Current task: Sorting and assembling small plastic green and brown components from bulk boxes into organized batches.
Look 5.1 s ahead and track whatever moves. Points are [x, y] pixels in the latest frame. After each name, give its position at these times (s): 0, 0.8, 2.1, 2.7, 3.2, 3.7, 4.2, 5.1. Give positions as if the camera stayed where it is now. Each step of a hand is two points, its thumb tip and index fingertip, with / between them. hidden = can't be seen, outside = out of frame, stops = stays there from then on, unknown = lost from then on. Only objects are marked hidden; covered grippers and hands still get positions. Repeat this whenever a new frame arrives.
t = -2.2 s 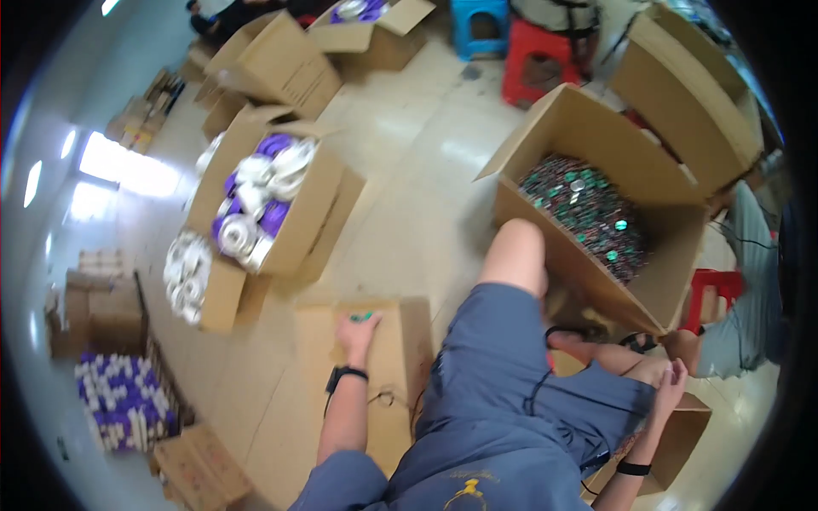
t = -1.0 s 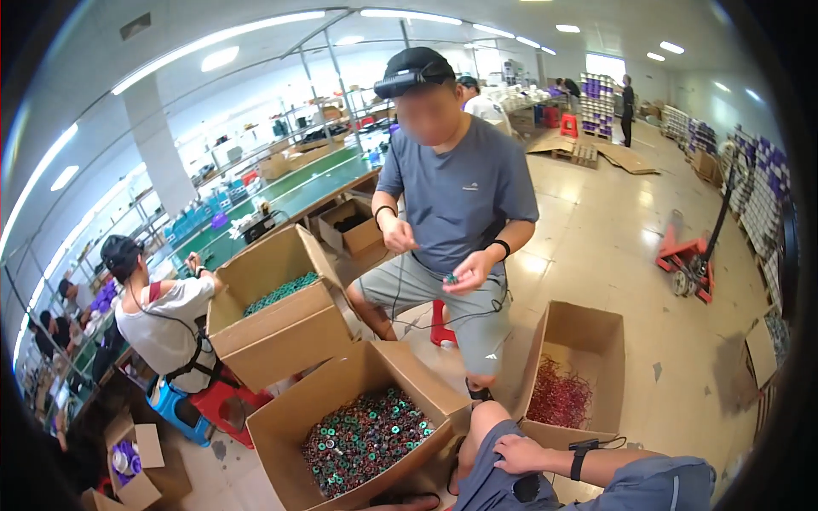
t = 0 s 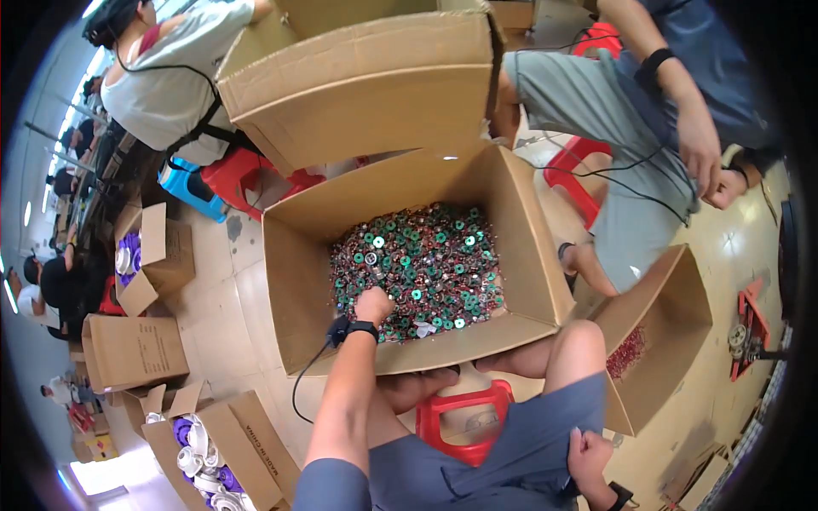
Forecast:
green round motor component: hidden [367, 278] [482, 468] [466, 450] [440, 474] [456, 473] [447, 471] [450, 454]
thin red and black wire: hidden hidden hidden hidden [482, 476] [498, 473] [477, 473] [474, 462]
left hand: [387, 301]/[380, 298] [374, 276]/[357, 277] [493, 477]/[494, 464] [464, 457]/[471, 437] [442, 484]/[448, 457] [453, 481]/[459, 455] [447, 477]/[451, 453] [448, 457]/[453, 438]
right hand: [576, 433]/[584, 451] [591, 426]/[593, 450] [502, 468]/[506, 458] outside unknown

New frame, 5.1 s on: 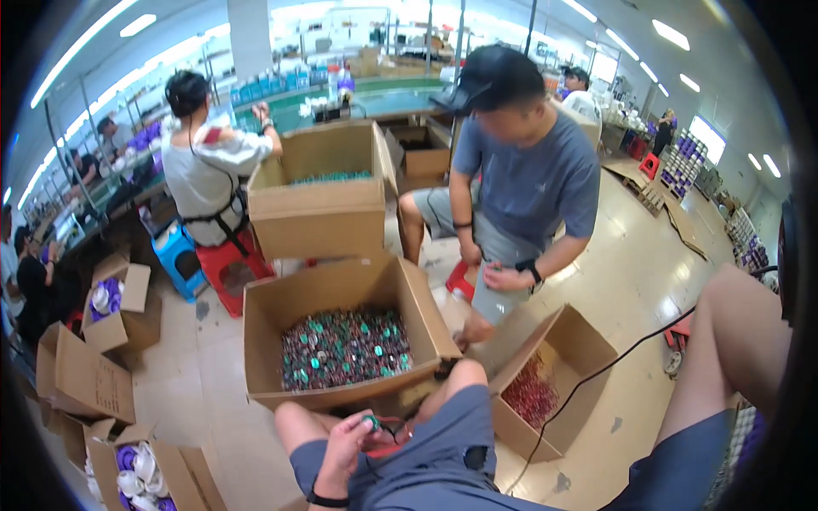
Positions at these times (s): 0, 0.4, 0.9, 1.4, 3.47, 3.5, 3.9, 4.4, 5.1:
green round motor component: [369, 424] [368, 427] [334, 379] hidden hidden hidden outside hidden hidden
left hand: [368, 423]/[371, 413] [369, 420]/[374, 419] [325, 377]/[332, 371] [302, 461]/[305, 463] outside outside outside/[382, 510] outside outside
right hand: [651, 113]/[605, 78] [753, 140]/[712, 79] [469, 444]/[471, 446] [493, 468]/[493, 475] outside outside [489, 492]/[481, 488] [479, 489]/[479, 485] [483, 488]/[484, 483]

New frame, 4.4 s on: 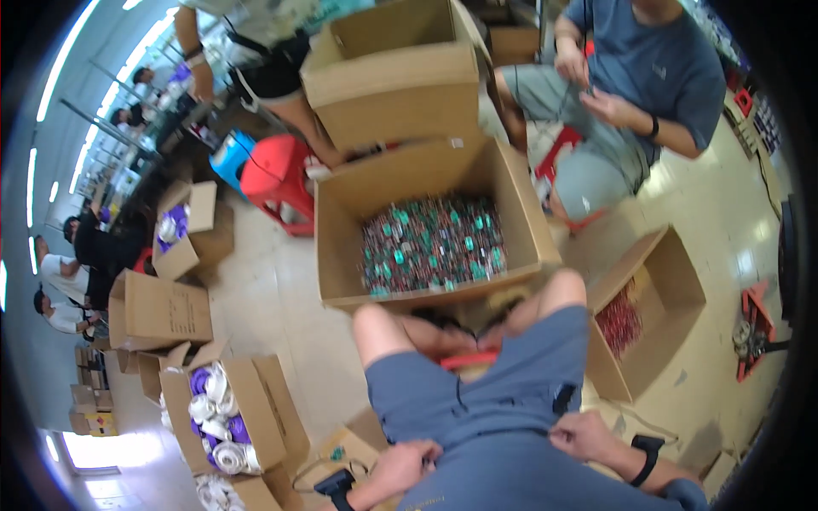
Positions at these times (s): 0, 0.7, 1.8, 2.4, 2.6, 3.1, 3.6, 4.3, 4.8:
left hand: [436, 460]/[434, 456] [438, 460]/[432, 457] [482, 332]/[482, 317] [476, 338]/[479, 324] [475, 342]/[477, 321] [477, 344]/[478, 319] [475, 341]/[469, 313] [491, 358]/[486, 335] [490, 349]/[483, 330]
right hand: [552, 441]/[554, 435] [557, 443]/[560, 437] [491, 342]/[495, 340] [497, 341]/[503, 336] [500, 335]/[506, 332] [501, 328]/[503, 328] [496, 332]/[496, 325] [505, 350]/[508, 345] [506, 342]/[511, 339]

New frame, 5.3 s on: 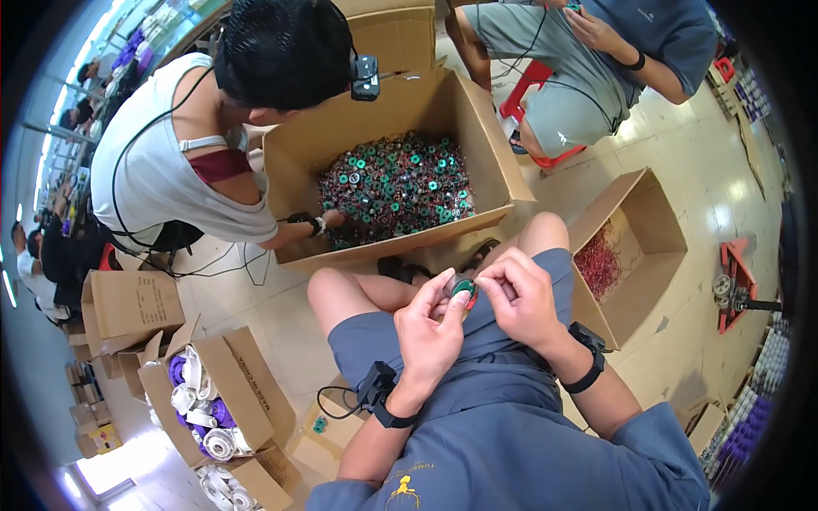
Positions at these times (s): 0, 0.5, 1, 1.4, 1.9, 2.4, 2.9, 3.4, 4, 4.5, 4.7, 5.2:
green round motor component: [463, 291] [458, 290] [458, 288] [452, 279] [464, 295] [445, 285] [406, 287] [379, 270] [318, 420] [353, 434] [342, 431] hidden
thin red and black wire: [477, 287] hidden hidden hidden hidden [490, 275] hidden hidden hidden hidden hidden hidden
left hand: [462, 294]/[451, 272] [465, 296]/[455, 274] [460, 290]/[450, 266] [457, 284]/[448, 262] [450, 286]/[440, 268] [442, 276]/[432, 258] [394, 286]/[390, 271] [385, 273]/[380, 257] [327, 411]/[327, 413] [356, 429]/[359, 426] [349, 424]/[353, 422] [374, 205]/[374, 202]
right hand: [484, 284]/[488, 282] [483, 288]/[490, 288] [485, 283]/[489, 284] [481, 272]/[487, 273] [473, 286]/[479, 285] [499, 257]/[505, 258] [614, 245]/[608, 249] [589, 255]/[586, 249] [581, 225]/[579, 216] [580, 223]/[579, 213] [587, 234]/[588, 223] [496, 212]/[495, 205]

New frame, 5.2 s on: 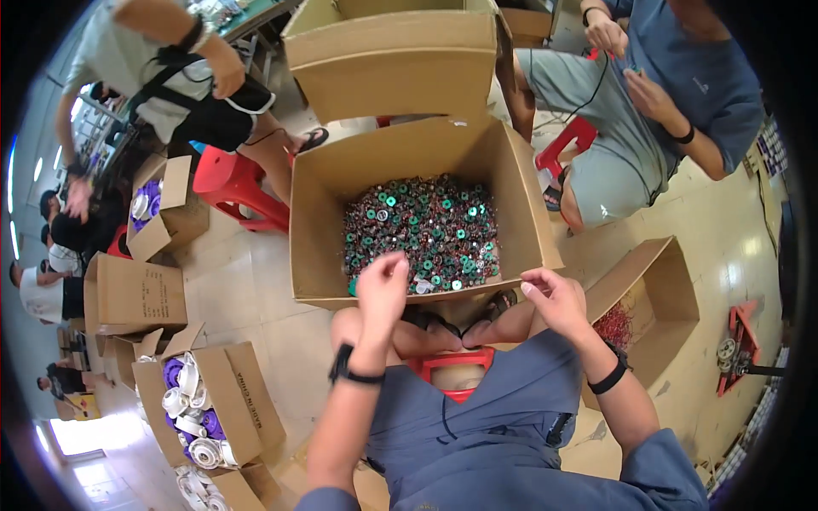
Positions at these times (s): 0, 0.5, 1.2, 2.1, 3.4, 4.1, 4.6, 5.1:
green round motor component: hidden hidden hidden [469, 393] [461, 372] [440, 379] [473, 377] [478, 389]
left hand: [404, 263]/[404, 258] [447, 251]/[442, 244] [473, 279]/[474, 273] [458, 390]/[472, 375] [469, 372]/[468, 358] [448, 376]/[442, 365] [465, 384]/[465, 374] [481, 394]/[478, 375]
right hand: [528, 286]/[528, 278] [512, 305]/[510, 296] [483, 264]/[462, 275] [493, 401]/[493, 397] [476, 371]/[482, 371] [443, 387]/[454, 379] [477, 374]/[484, 371] [499, 392]/[505, 397]

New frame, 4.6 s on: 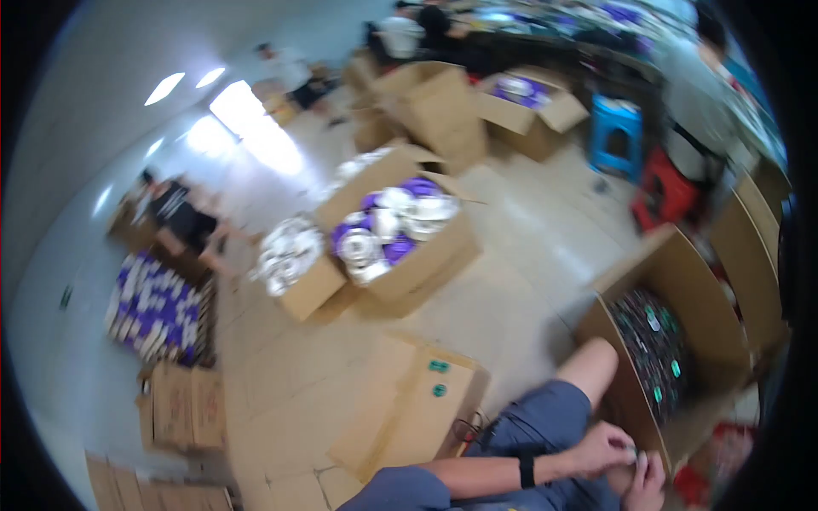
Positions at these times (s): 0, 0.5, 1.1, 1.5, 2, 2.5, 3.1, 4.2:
left hand: [630, 452]/[631, 447] [628, 467]/[633, 456] [628, 470]/[634, 458] [629, 467]/[635, 456] [629, 467]/[636, 455] [632, 468]/[640, 455] [636, 459]/[643, 447] [636, 462]/[643, 450]
right hand: [640, 454]/[638, 457] [638, 475]/[634, 482] [639, 478]/[636, 484] [640, 475]/[635, 481] [642, 474]/[635, 481] [642, 475]/[633, 484] [643, 477]/[636, 485] [645, 471]/[644, 473]

